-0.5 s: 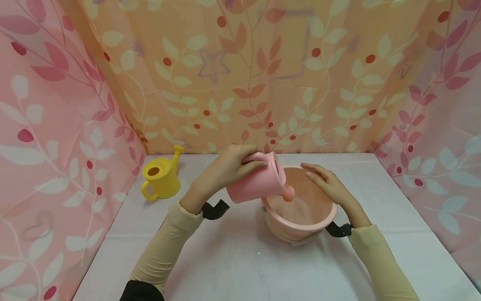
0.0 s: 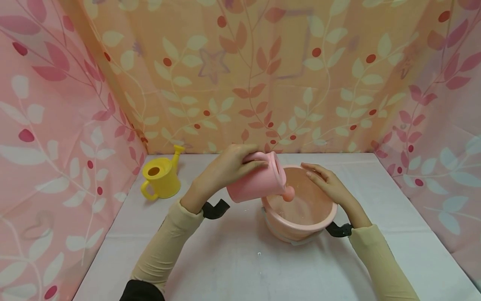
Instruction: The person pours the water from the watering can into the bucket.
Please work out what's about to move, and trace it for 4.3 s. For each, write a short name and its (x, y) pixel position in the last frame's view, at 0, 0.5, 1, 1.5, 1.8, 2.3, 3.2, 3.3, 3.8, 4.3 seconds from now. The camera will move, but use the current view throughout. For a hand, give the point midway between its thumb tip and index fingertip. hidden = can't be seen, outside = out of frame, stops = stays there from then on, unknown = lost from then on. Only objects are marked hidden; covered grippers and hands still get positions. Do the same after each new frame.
pink watering can: (257, 178) (256, 179) (253, 179) (251, 181) (249, 183) (246, 185) (243, 188) stops
left hand: (260, 165) (261, 165) (255, 164) (248, 167) (242, 168) (235, 171) (226, 179) (225, 180) (220, 186) (219, 190)

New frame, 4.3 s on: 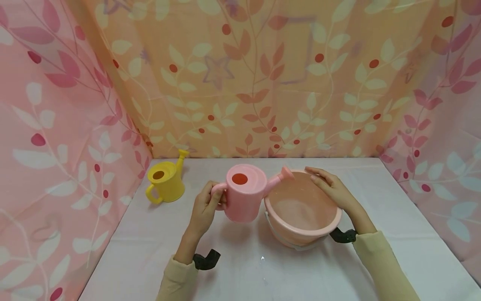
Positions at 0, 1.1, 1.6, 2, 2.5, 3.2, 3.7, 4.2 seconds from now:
pink watering can: (244, 193) (216, 187) (207, 186) (201, 186) (196, 188) stops
left hand: (222, 193) (196, 194) (190, 195) (187, 196) (181, 197) stops

